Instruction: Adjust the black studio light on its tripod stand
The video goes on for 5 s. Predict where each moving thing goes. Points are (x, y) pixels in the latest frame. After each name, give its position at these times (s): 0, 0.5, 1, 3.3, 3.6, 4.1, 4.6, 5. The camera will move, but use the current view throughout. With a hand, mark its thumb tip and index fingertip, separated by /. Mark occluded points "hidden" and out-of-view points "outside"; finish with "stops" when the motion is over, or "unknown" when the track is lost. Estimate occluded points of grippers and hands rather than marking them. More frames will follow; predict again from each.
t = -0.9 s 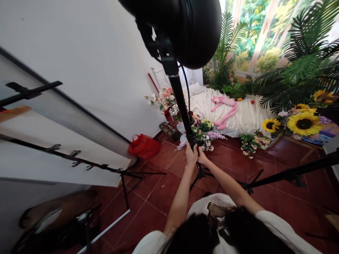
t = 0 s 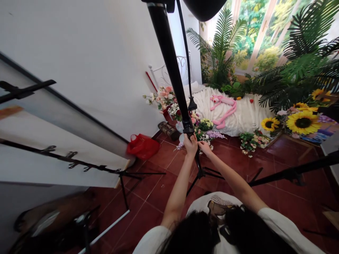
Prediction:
black dome lamp on tripod stand: (175, 74) (175, 75) (174, 75) (184, 83) (182, 84) (179, 119) stops
black red-striped studio light on tripod stand: (299, 170) (299, 170) (299, 170) (299, 170) (299, 170) (299, 170) outside outside
left hand: (190, 135)/(193, 133) (191, 134)/(192, 132) (191, 135)/(193, 133) (194, 136)/(194, 135) (197, 149)/(192, 143) (233, 162)/(228, 153) unknown
right hand: (197, 142)/(197, 144) (199, 142)/(199, 143) (196, 141)/(199, 142) (203, 142)/(203, 143) (228, 151)/(228, 149) (280, 186)/(282, 184) (304, 186)/(301, 179) (296, 181)/(301, 181)

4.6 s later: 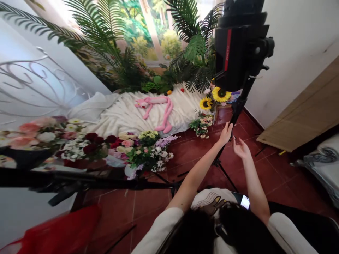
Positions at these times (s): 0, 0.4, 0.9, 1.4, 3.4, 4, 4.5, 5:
black red-striped studio light on tripod stand: (234, 93) (240, 60) (240, 60) (239, 60) (229, 96) stops
right hand: (237, 139)/(234, 136) (232, 139)/(235, 137) (233, 138)/(235, 137) (230, 137)/(238, 134) (224, 122)/(228, 118) (224, 123)/(228, 118) (230, 132)/(235, 125) (235, 142)/(230, 141)

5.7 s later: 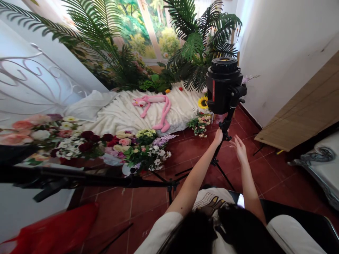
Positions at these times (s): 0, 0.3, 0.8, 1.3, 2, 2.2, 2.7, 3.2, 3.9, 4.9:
black dome lamp on tripod stand: (37, 176) (37, 176) (37, 176) (37, 176) (37, 176) (37, 176) (37, 176) (37, 176) outside outside
right hand: (235, 139)/(234, 134) (230, 135)/(233, 133) (229, 134)/(229, 135) (228, 138)/(232, 136) (228, 136)/(231, 137) (228, 136)/(229, 136) (228, 138)/(228, 142) (197, 142)/(202, 144) (134, 164)/(142, 167) (126, 169)/(135, 168)

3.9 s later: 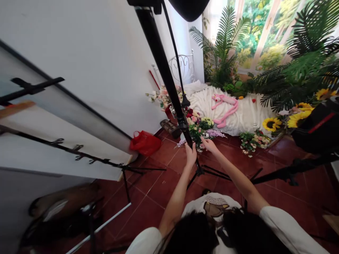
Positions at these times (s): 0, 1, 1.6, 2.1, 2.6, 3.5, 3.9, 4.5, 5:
black dome lamp on tripod stand: (166, 74) (169, 74) (168, 72) (171, 72) (171, 74) stops
right hand: (200, 138)/(201, 144) (194, 138)/(197, 141) (196, 140)/(197, 141) (197, 142)/(196, 139) (197, 142)/(196, 139) (202, 143)/(198, 144) (203, 141)/(200, 145) (189, 128)/(187, 118) (172, 119)/(176, 117)

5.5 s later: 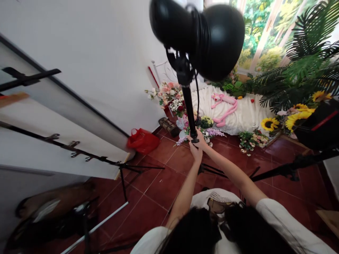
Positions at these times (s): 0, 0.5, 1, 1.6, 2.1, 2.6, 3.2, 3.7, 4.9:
right hand: (186, 136)/(190, 134) (187, 136)/(189, 133) (192, 143)/(193, 135) (203, 143)/(198, 137) (200, 137)/(197, 135) (199, 135)/(198, 131) (198, 134)/(199, 132) (195, 134)/(197, 132) (193, 136)/(193, 134)

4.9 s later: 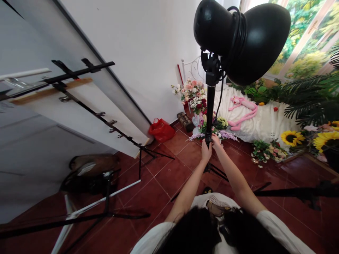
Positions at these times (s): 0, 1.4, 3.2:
black dome lamp on tripod stand: (211, 90) (211, 113) (211, 113)
black red-striped studio light on tripod stand: (333, 158) (333, 158) outside
right hand: (207, 135)/(207, 133) (269, 193)/(269, 190) (315, 202)/(319, 216)

